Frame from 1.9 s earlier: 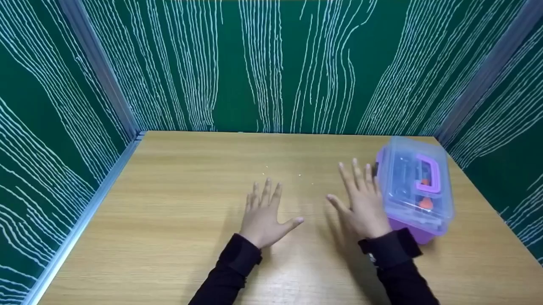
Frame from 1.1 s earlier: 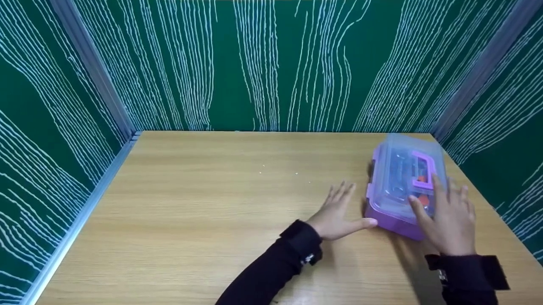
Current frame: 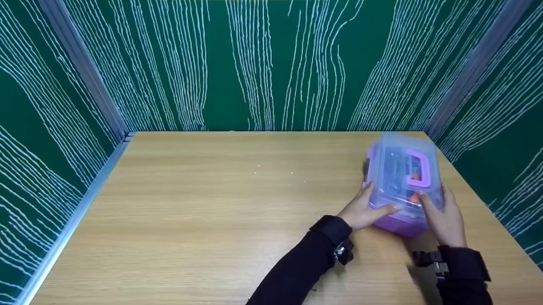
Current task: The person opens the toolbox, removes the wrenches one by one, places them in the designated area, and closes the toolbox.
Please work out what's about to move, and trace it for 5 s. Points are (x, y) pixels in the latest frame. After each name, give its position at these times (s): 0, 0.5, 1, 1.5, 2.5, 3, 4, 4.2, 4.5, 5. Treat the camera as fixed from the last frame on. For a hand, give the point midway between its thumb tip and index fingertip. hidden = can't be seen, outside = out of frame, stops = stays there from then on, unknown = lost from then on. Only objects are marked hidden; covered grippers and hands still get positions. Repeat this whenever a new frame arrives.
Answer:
purple toolbox with clear lid: (404, 185) (390, 184) (355, 182) (330, 182) (300, 192) (289, 200) (285, 207) stops
silver open-ended wrench: hidden hidden (348, 167) (324, 169) (295, 181) (284, 189) (279, 196) stops
left hand: (403, 188) (384, 189) (343, 185) (317, 185) (286, 199) (275, 208) (276, 208) (289, 207) (315, 214) (319, 223)

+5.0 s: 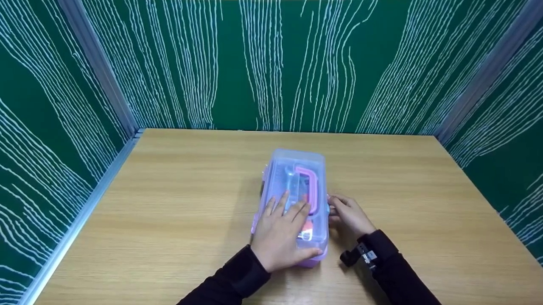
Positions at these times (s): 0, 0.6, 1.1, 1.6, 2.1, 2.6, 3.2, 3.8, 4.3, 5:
right hand: (335, 195) (336, 201) (336, 201) (338, 200) (336, 198) (339, 198) (338, 195) (347, 199) (339, 209) (335, 209)

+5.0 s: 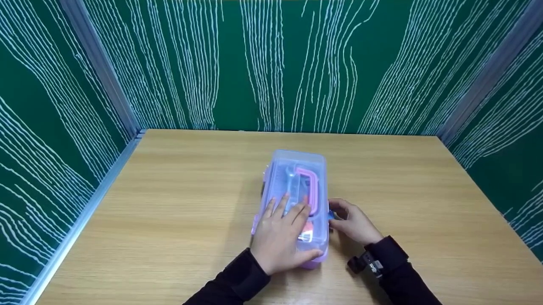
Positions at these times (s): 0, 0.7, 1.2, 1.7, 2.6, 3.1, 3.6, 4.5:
purple toolbox with clear lid: (294, 208) (293, 209) (293, 209) (293, 209) (291, 207) (288, 207) (285, 207) (276, 209)

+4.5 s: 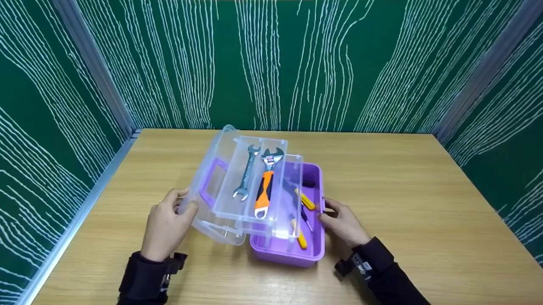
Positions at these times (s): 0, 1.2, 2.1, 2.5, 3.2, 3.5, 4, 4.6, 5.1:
silver open-ended wrench: (247, 173) (247, 173) (247, 173) (247, 173) (219, 170) (219, 171) (218, 171) stops
left hand: (205, 194) (198, 224) (184, 193) (204, 166) (237, 160) (235, 176) (230, 173) stops

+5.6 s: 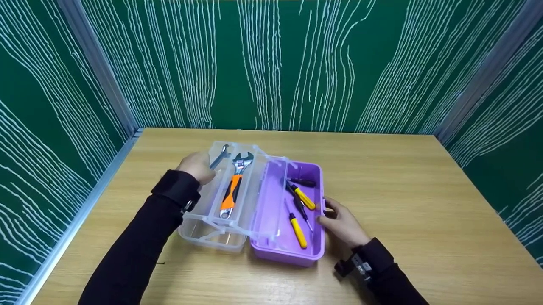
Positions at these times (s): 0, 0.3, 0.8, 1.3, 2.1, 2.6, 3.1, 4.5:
silver open-ended wrench: (211, 167) (208, 163) (207, 153) (244, 162) (315, 208) (314, 208) (327, 205) (361, 194)
left hand: (220, 171) (215, 167) (217, 155) (250, 176) (316, 224) (316, 224) (291, 209) (206, 185)
right hand: (328, 205) (329, 206) (332, 198) (341, 186) (312, 212) (313, 215) (330, 205) (368, 192)

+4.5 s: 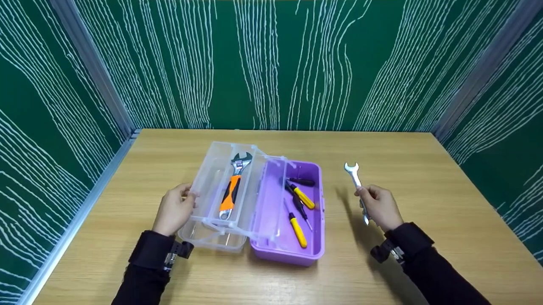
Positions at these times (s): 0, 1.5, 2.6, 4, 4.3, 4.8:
silver open-ended wrench: (360, 192) (356, 206) stops
right hand: (367, 191) (370, 209) (368, 216) (330, 195) (327, 199) (327, 200)

